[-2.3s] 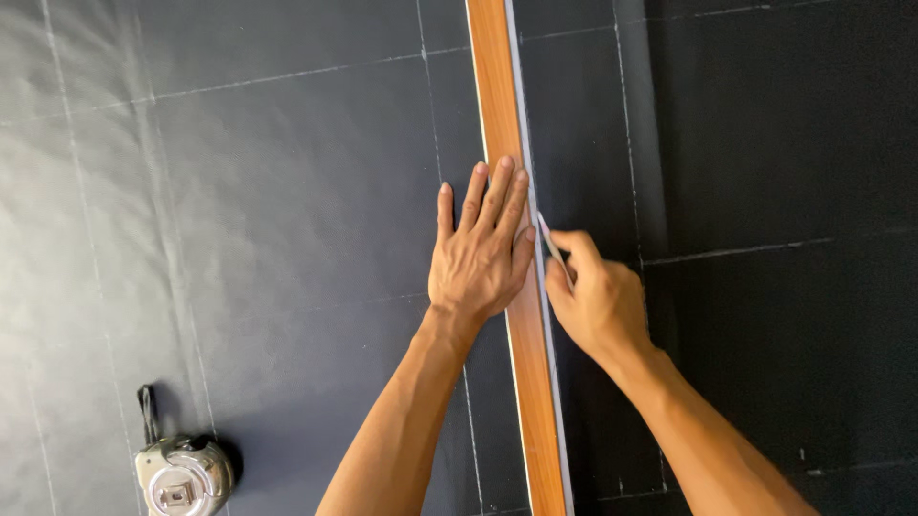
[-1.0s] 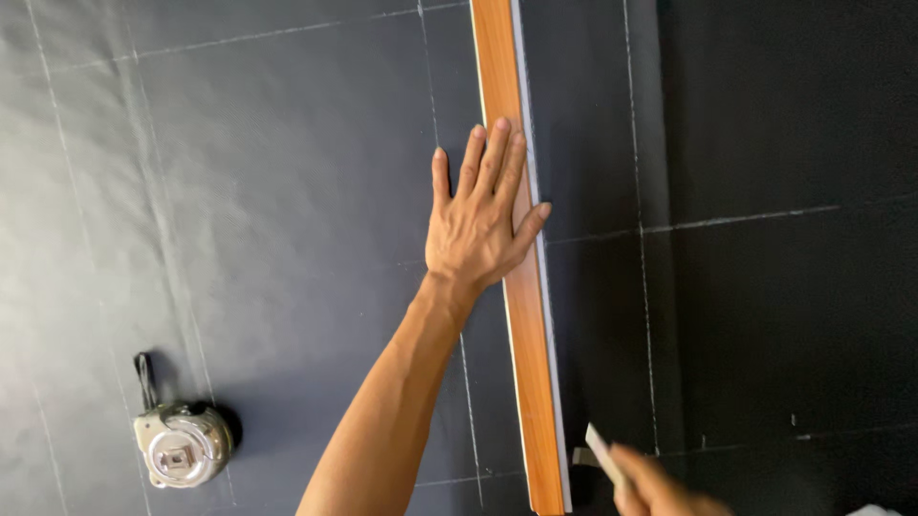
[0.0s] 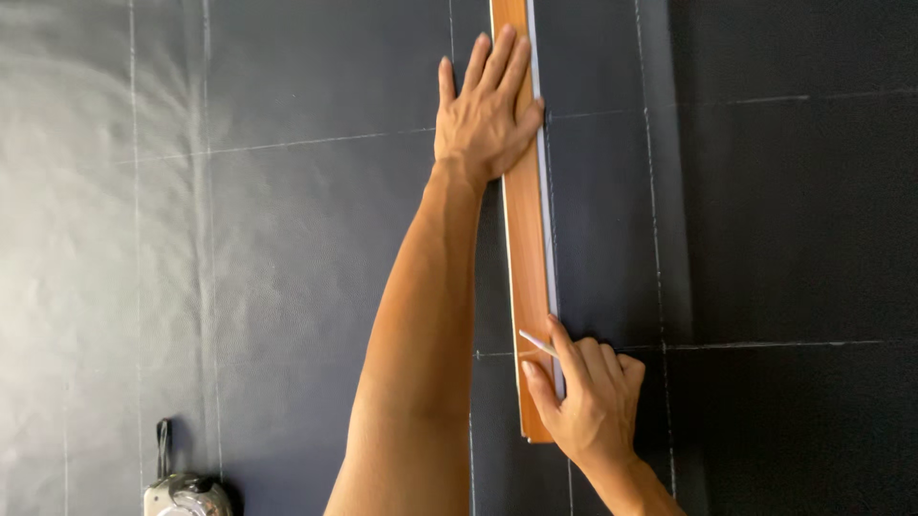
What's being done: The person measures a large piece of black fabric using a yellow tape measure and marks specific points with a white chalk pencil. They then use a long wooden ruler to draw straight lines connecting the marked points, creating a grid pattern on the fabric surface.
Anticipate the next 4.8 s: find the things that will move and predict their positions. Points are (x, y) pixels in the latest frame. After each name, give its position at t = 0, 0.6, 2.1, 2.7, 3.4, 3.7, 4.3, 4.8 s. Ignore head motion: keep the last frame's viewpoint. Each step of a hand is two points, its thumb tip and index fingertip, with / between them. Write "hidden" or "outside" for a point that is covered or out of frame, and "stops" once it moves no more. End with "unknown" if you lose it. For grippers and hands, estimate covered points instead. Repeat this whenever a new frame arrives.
long wooden ruler: (524, 208) (524, 170) (527, 190) (519, 193) (524, 146) (521, 66) outside outside
white chalk pencil: (541, 344) (544, 355) (544, 356) (568, 320) (550, 65) (548, 32) outside outside
left hand: (539, 106)/(523, 40) (537, 74)/(525, 5) (538, 77)/(529, 10) (532, 81)/(522, 14) (533, 66)/(525, 12) (534, 58)/(526, 4) (532, 72)/(522, 19) outside
right hand: (527, 363)/(554, 319) (542, 358)/(557, 324) (540, 358)/(556, 324) (570, 328)/(585, 285) (549, 78)/(553, 59) (548, 42)/(550, 20) outside outside

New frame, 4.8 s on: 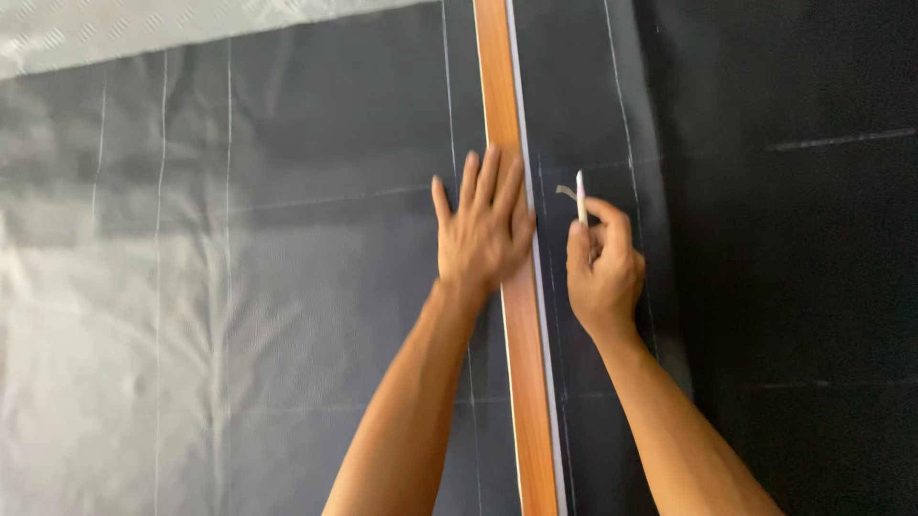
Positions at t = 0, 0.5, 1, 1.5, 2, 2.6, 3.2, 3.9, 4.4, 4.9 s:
long wooden ruler: (518, 251) (526, 241) (524, 238) (524, 196) (505, 182) (458, 281) (630, 434) outside outside outside
white chalk pencil: (581, 205) (562, 219) (537, 126) outside (561, 165) (610, 418) (769, 353) outside hidden outside
left hand: (530, 209)/(512, 155) (525, 138)/(516, 86) (522, 125)/(515, 82) (526, 124)/(518, 76) (526, 143)/(501, 86) (511, 367)/(470, 323) (656, 402)/(604, 344) outside (799, 509)/(765, 419) outside/(313, 488)
right hand: (574, 218)/(586, 196) (557, 224)/(563, 204) (540, 138)/(543, 124) (525, 1)/outside (618, 443)/(624, 435) (622, 437)/(627, 415) (801, 378)/(807, 344) outside outside outside

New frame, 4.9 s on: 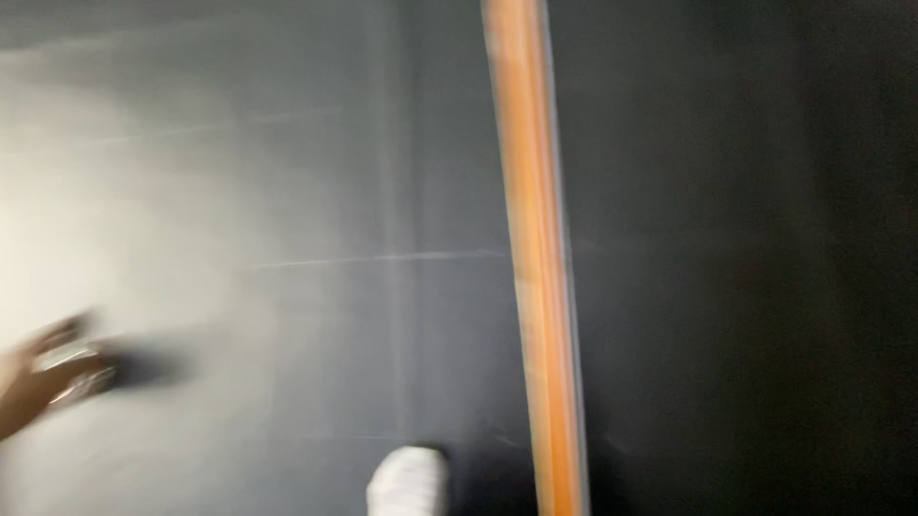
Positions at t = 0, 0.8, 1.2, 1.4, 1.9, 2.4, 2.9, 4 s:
long wooden ruler: (539, 258) (517, 172) (692, 199) (749, 156) (671, 162) (671, 162) (671, 162) hidden
white chalk pencil: (570, 368) (535, 193) (730, 232) (669, 215) (515, 174) (419, 216) (549, 43) (531, 11)
yellow tape measure with silver case: (77, 373) (77, 373) (37, 368) (9, 365) (99, 294) (352, 290) (241, 153) (280, 84)
left hand: (89, 338)/(44, 307) (125, 338)/(60, 324) unknown
right hand: (523, 316)/(531, 289) (512, 224)/(537, 183) (699, 259)/(738, 234) (765, 269)/(797, 275) (499, 174)/(501, 182) (387, 246)/(411, 253) (512, 67)/(521, 86) (509, 30)/(521, 31)

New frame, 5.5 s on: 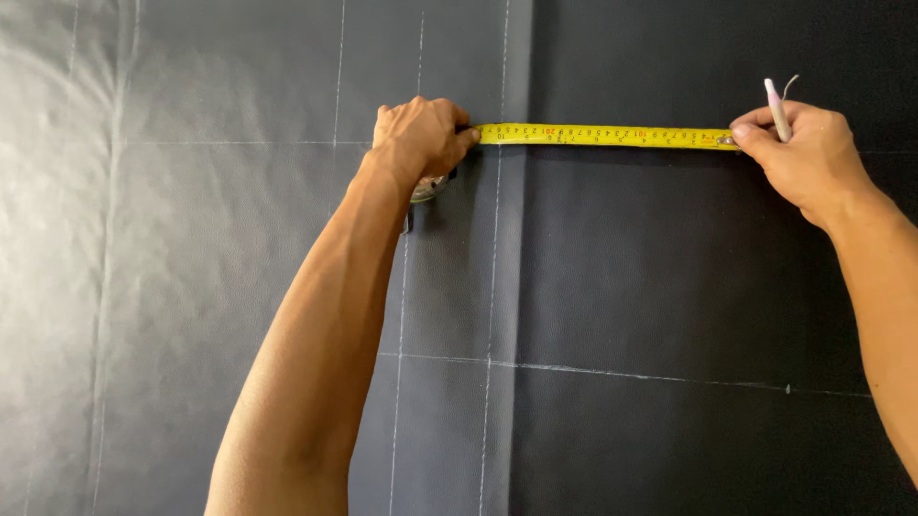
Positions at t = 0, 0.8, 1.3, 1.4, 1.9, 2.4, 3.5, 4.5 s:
white chalk pencil: (777, 110) (784, 106) (833, 104) (834, 103) (835, 99) (835, 112) (828, 161) (809, 183)
yellow tape measure with silver case: (430, 175) (425, 176) (433, 182) (431, 180) (426, 176) (427, 181) (419, 190) (416, 187)
right hand: (739, 131)/(742, 131) (750, 136)/(755, 136) (787, 129)/(788, 142) (788, 131)/(789, 141) (785, 133)/(786, 145) (781, 140)/(785, 142) (826, 172)/(840, 157) (804, 182)/(807, 168)

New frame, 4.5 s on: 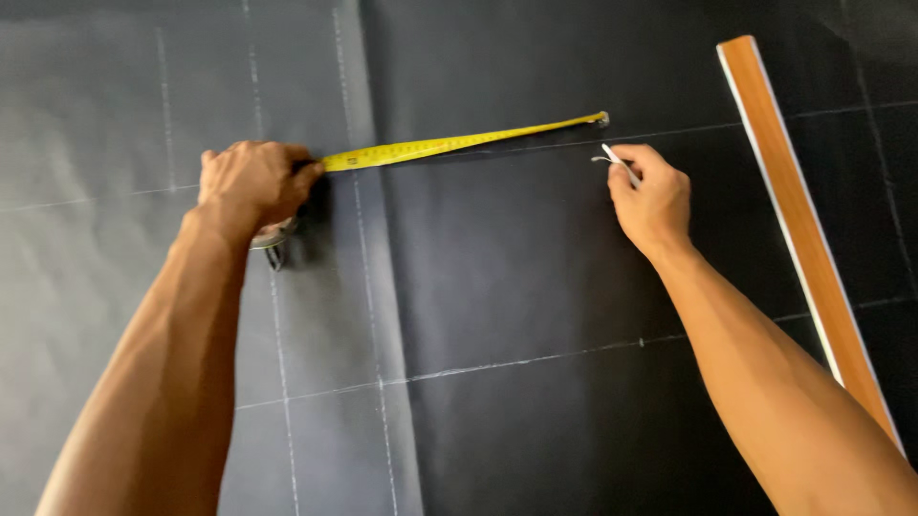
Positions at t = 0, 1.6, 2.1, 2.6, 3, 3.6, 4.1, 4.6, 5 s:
white chalk pencil: (621, 165) (416, 154) (535, 154) (645, 154) (647, 143) (647, 134) (651, 137) (569, 245) (534, 261)
yellow tape measure with silver case: (273, 222) outside (285, 227) (282, 231) (264, 233) (260, 232) (256, 237) (275, 245) (234, 202)
left hand: (318, 168)/(307, 167) (37, 276)/(27, 267) (317, 170)/(314, 168) (310, 170)/(310, 167) (313, 172)/(298, 177) (306, 167)/(294, 179) (307, 167)/(295, 168) (330, 186)/(314, 181) (291, 141)/(274, 142)
right hand: (616, 165)/(617, 152) (417, 168)/(415, 158) unknown

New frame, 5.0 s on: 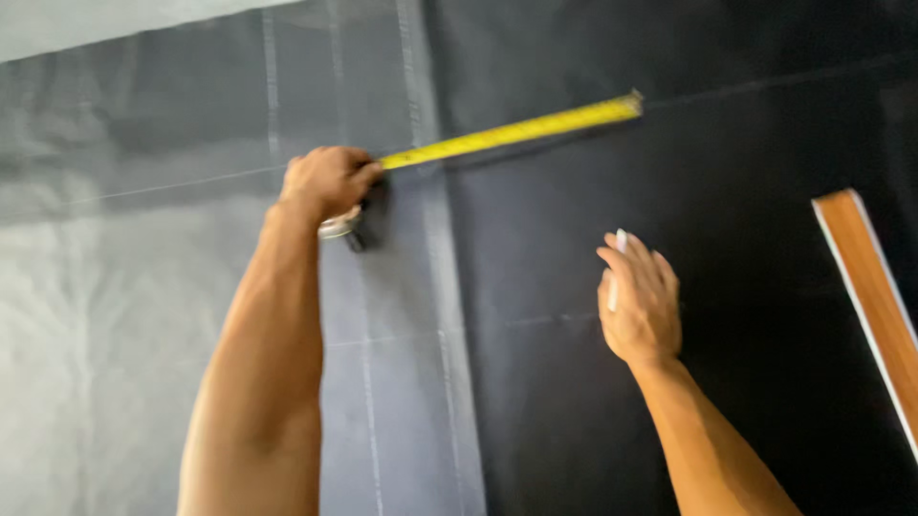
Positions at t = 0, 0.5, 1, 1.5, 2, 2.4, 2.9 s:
white chalk pencil: (615, 272) (617, 273) (750, 155) (763, 156) (756, 135) (701, 117) (721, 129)
yellow tape measure with silver case: (340, 221) (354, 194) (345, 201) (351, 193) (347, 190) (347, 186) (346, 182)
left hand: (379, 168)/(372, 170) (392, 151)/(390, 158) (392, 149)/(387, 152) stops
right hand: (607, 275)/(604, 251) (607, 275)/(606, 250) (727, 161)/(744, 135) (741, 162)/(766, 134) (714, 154)/(748, 114) (665, 129)/(690, 97) (705, 120)/(701, 115)

